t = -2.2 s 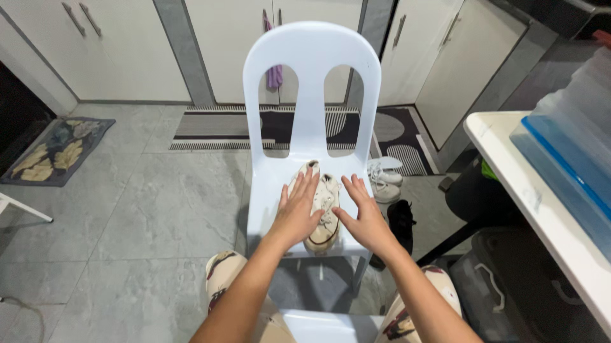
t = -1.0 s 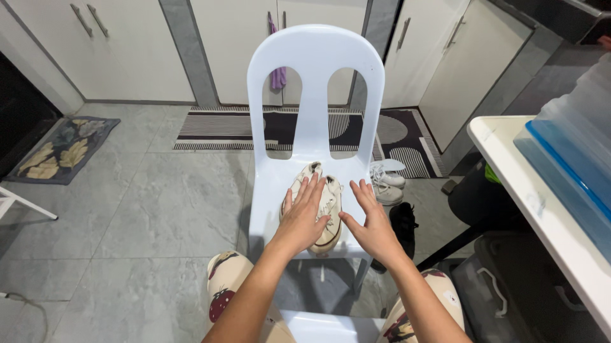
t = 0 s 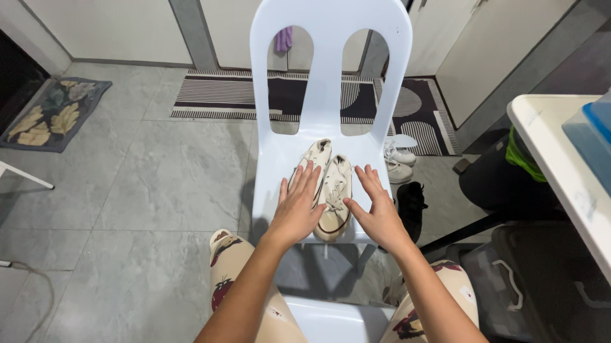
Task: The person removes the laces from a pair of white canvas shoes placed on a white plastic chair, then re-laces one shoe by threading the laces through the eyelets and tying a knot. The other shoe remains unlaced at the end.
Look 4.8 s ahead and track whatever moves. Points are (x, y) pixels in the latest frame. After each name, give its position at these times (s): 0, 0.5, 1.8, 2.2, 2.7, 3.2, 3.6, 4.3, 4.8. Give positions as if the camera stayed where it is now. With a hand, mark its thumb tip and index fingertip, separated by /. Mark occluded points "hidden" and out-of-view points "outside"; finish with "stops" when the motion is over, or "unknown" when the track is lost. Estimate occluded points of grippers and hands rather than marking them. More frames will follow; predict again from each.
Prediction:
white canvas shoe: (335, 197) (335, 197) (326, 204) (337, 186) (335, 184) (332, 184) (330, 189) (333, 196) (330, 208)
white canvas shoe: (309, 171) (309, 171) (299, 181) (300, 177) (300, 176) stops
white shoelace: (335, 198) (335, 198) hidden (334, 190) (334, 186) (335, 183) (335, 192) (331, 198) (328, 212)
left hand: (325, 206)/(316, 167) (314, 192)/(306, 156) (308, 213)/(301, 192) (304, 220)/(304, 193) (305, 217)/(304, 190) (338, 188)/(329, 164) (329, 182)/(319, 155) (325, 183)/(320, 169) (320, 202)/(309, 186)
right hand: (344, 201)/(357, 167) (340, 184)/(350, 153) (303, 231)/(314, 188) (318, 219)/(338, 184) (325, 209)/(343, 188) (344, 190)/(347, 178) (342, 177)/(343, 161) (333, 189)/(345, 172) (338, 204)/(345, 187)

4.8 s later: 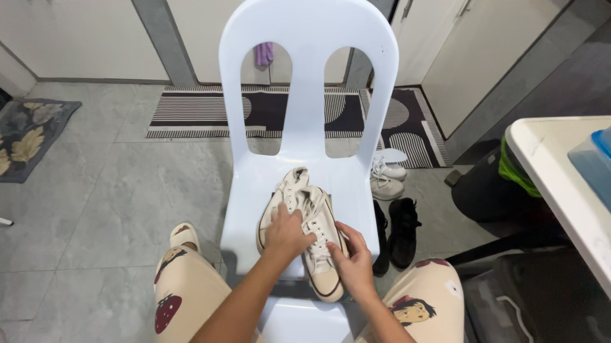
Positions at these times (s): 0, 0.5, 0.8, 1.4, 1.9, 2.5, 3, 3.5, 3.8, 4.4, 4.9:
white canvas shoe: (321, 240) (321, 244) (320, 248) (325, 244) (325, 250) (325, 251) (318, 251) (301, 253) (303, 234) (310, 245) (302, 239)
white canvas shoe: (283, 205) (283, 205) (283, 205) (283, 205) (283, 205) (283, 205) (277, 212) (296, 183) (330, 189) (331, 197) (331, 197)
white shoelace: (319, 249) (317, 245) (317, 250) (319, 232) (320, 239) (305, 220) (309, 234) (303, 258) (304, 238) (300, 221) (299, 217)
left hand: (309, 239)/(297, 221) (313, 236)/(303, 218) (311, 242)/(310, 227) (316, 237)/(313, 230) (316, 229)/(315, 227) (308, 232)/(303, 225) (304, 238)/(305, 237) (305, 228)/(299, 230) (296, 206)/(291, 211) (299, 215)/(305, 209) (295, 225)/(297, 210)
right hand: (329, 244)/(336, 223) (331, 242)/(337, 225) (326, 235)/(328, 217) (325, 234)/(325, 230) (325, 246)/(327, 232) (306, 209)/(306, 195) (297, 194)/(295, 191) (314, 175)/(315, 171) (337, 198)/(340, 190) (306, 230)/(306, 216) (302, 220)/(302, 223)

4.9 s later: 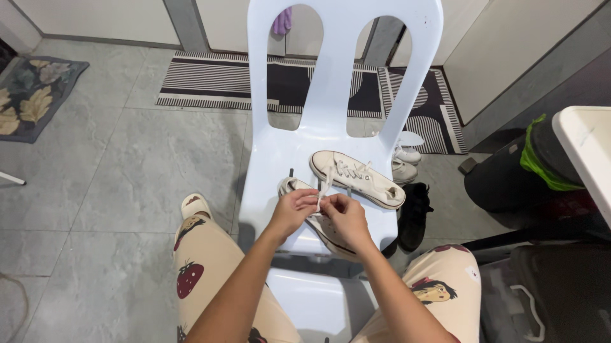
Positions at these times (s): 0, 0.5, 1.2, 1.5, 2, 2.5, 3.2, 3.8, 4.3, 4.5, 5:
white shoelace: (321, 199) (320, 205) (320, 204) (323, 206) (322, 207) (326, 209) (329, 207) (317, 211) (311, 208) (317, 207) (335, 201)
left hand: (317, 207)/(318, 192) (315, 210)/(315, 205) (316, 208)/(316, 205) (316, 210)/(317, 209) (314, 206)/(319, 202) stops
right hand: (324, 202)/(323, 205) (330, 202)/(327, 202) (325, 203)/(327, 205) (333, 198)/(329, 199) (330, 201)/(329, 201) (335, 198)/(328, 199) (342, 203)/(338, 212) (322, 205)/(324, 206) (321, 212)/(322, 209) (327, 206)/(333, 205) (404, 155)/(402, 158)

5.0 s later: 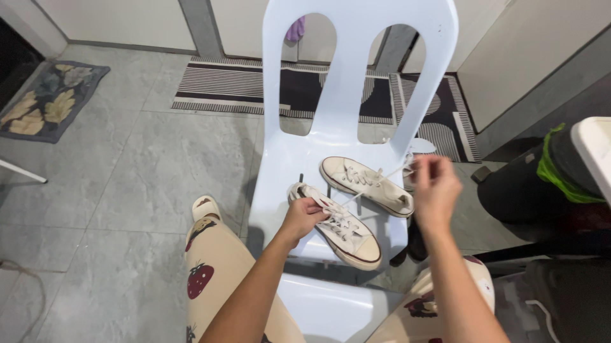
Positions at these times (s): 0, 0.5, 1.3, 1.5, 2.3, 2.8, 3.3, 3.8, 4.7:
white shoelace: (348, 204) (337, 213) (340, 206) (336, 206) (348, 210) (344, 217) (338, 211) (341, 215) (345, 213)
left hand: (329, 214)/(331, 207) (330, 215)/(333, 208) (329, 210)/(333, 203) (329, 209)/(330, 202) (301, 195)/(305, 189) (318, 197)/(317, 174) (325, 210)/(321, 208) (323, 208)/(321, 206) (324, 211)/(329, 196)
right hand: (421, 160)/(419, 163) (353, 207)/(350, 198) (352, 210)/(352, 204) (340, 214)/(342, 214) (402, 182)/(401, 185) (368, 205)/(389, 190) (335, 220)/(337, 216) (355, 204)/(349, 211) (373, 209)/(362, 212)

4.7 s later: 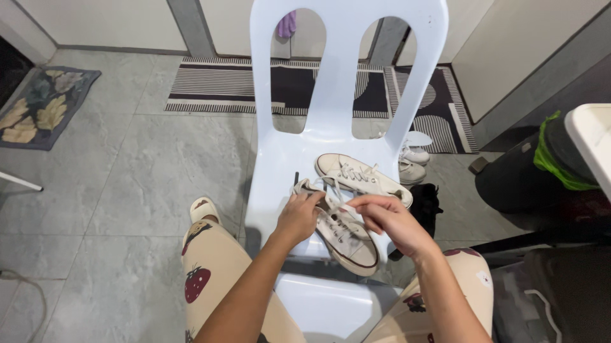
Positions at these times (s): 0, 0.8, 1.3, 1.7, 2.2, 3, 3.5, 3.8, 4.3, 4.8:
white shoelace: (339, 212) (334, 206) (335, 209) (395, 181) (351, 212) (341, 216) (337, 218) (341, 217) (342, 216) (339, 210)
left hand: (318, 210)/(323, 194) (313, 217)/(321, 200) (308, 219)/(319, 195) (311, 214)/(320, 194) (325, 211)/(329, 208) (322, 209)/(325, 206) (323, 210)/(324, 208) (320, 210)/(320, 204) stops
right hand: (367, 207)/(356, 210) (331, 213)/(339, 216) (344, 197)/(331, 199) (422, 145)/(415, 137) (352, 209)/(344, 201) (348, 211)/(354, 210) (339, 216)/(341, 211) (363, 193)/(367, 182) (346, 214)/(354, 209) (352, 197)/(351, 192)

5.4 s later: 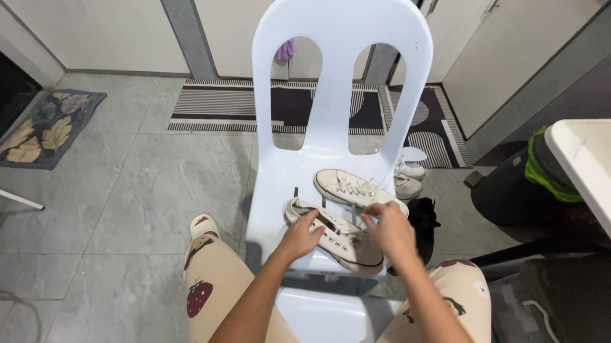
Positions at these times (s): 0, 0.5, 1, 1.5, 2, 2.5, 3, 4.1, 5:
white shoelace: (357, 224) (345, 232) (347, 233) (350, 228) (345, 227) (342, 234) (351, 224) (346, 238) (349, 231)
left hand: (324, 226)/(316, 210) (323, 227)/(317, 212) (323, 227)/(317, 213) (323, 228)/(318, 212) (323, 230)/(317, 214) (324, 229)/(319, 214) (324, 230)/(319, 214) (326, 229)/(319, 213) (330, 234)/(324, 221)
right hand: (363, 219)/(367, 216) (339, 226)/(346, 229) (337, 227)/(342, 231) (352, 221)/(350, 229) (343, 215)/(347, 216) (338, 226)/(345, 227) (362, 212)/(372, 196) (342, 237)/(340, 232) (343, 237)/(344, 226)

